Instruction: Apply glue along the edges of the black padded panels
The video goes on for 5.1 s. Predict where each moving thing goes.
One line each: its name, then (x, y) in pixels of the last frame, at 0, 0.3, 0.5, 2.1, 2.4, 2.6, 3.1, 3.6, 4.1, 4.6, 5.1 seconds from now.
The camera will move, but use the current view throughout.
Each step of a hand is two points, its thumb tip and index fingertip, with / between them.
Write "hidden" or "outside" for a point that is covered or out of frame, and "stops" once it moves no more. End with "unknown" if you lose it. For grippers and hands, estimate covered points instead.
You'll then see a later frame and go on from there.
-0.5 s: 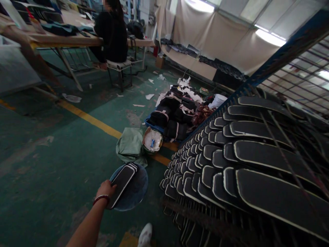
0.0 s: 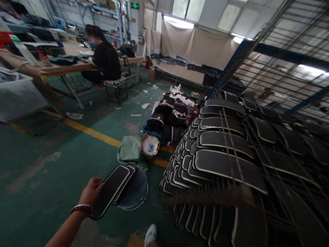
black padded panel with pale edging: (136, 191) (157, 201) (191, 218) outside outside outside hidden hidden outside outside outside

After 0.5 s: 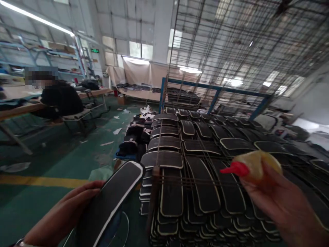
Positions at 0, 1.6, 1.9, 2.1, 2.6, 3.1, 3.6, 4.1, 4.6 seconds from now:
glue squeeze bottle with red nozzle: (256, 169) (318, 217) (295, 202) (286, 193) (276, 195) (266, 212) (266, 233) (264, 222) (261, 215)
black padded panel with pale edging: (111, 201) (179, 228) (181, 225) (183, 223) (186, 218) (190, 213) (178, 206) (162, 185) (165, 186)
left hand: (104, 191)/(106, 187) (171, 203)/(169, 195) unknown
right hand: (259, 164)/(256, 158) outside/(313, 182) (317, 198)/(297, 180) (304, 188)/(292, 181) (293, 190)/(282, 181) (281, 210)/(271, 187) (284, 236)/(265, 196) (284, 226)/(275, 193) (277, 218)/(272, 193)

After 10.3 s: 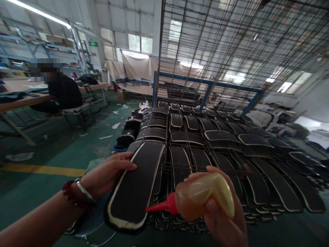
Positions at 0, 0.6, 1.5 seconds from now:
glue squeeze bottle with red nozzle: (199, 197) (188, 181) (200, 162)
black padded panel with pale edging: (138, 183) (144, 171) (153, 191)
left hand: (141, 168)/(147, 158) (142, 163)/(145, 155) (151, 184)/(156, 169)
right hand: (210, 197)/(209, 170) (199, 173)/(188, 169) (206, 165)/(211, 147)

